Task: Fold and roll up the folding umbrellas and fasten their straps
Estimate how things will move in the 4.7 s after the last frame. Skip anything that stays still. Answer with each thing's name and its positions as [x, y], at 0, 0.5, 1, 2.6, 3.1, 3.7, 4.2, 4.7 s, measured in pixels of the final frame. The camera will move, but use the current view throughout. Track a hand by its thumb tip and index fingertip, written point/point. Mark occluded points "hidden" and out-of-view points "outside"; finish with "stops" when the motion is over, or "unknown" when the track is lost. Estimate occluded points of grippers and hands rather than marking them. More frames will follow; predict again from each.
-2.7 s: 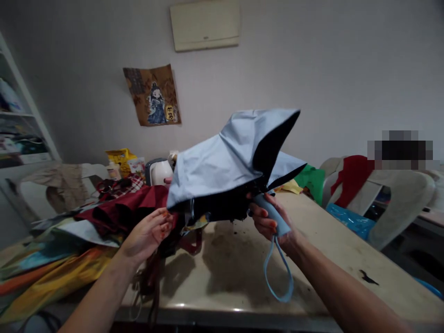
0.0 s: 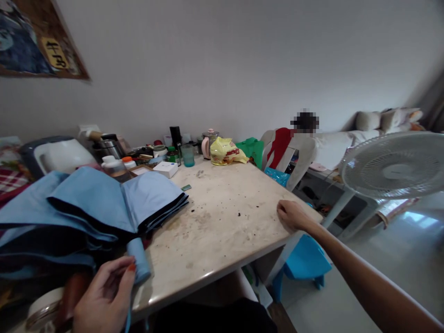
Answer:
light blue folding umbrella: [97, 213] [103, 210] [102, 211] [119, 196] [150, 97] [166, 129] [177, 121] [185, 104]
small black scrap: [280, 209] [265, 202] [251, 195] hidden hidden hidden hidden hidden
left hand: [135, 266]/[131, 260] [136, 266]/[131, 260] [134, 266]/[129, 259] [137, 230]/[129, 214] [166, 172]/[160, 155] [183, 180]/[178, 171] [187, 172]/[173, 156] [178, 177]/[170, 157]
right hand: [281, 208]/[279, 213] [285, 213]/[278, 215] [258, 198]/[250, 198] [220, 212]/[221, 216] [195, 178]/[189, 173] [198, 174]/[199, 179] [171, 143]/[180, 149] [161, 158]/[166, 164]

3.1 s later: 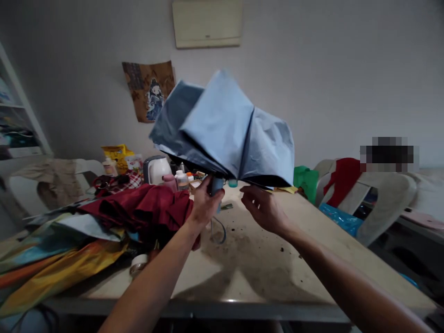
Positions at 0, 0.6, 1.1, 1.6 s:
light blue folding umbrella: [223, 139] [226, 158] [235, 153] [244, 143]
left hand: [224, 190]/[220, 177] [233, 198]/[229, 191] [236, 192]/[228, 178] [230, 195]/[227, 179]
right hand: [245, 199]/[240, 194] [246, 196]/[245, 200] [229, 168]/[234, 173] [223, 180]/[224, 184]

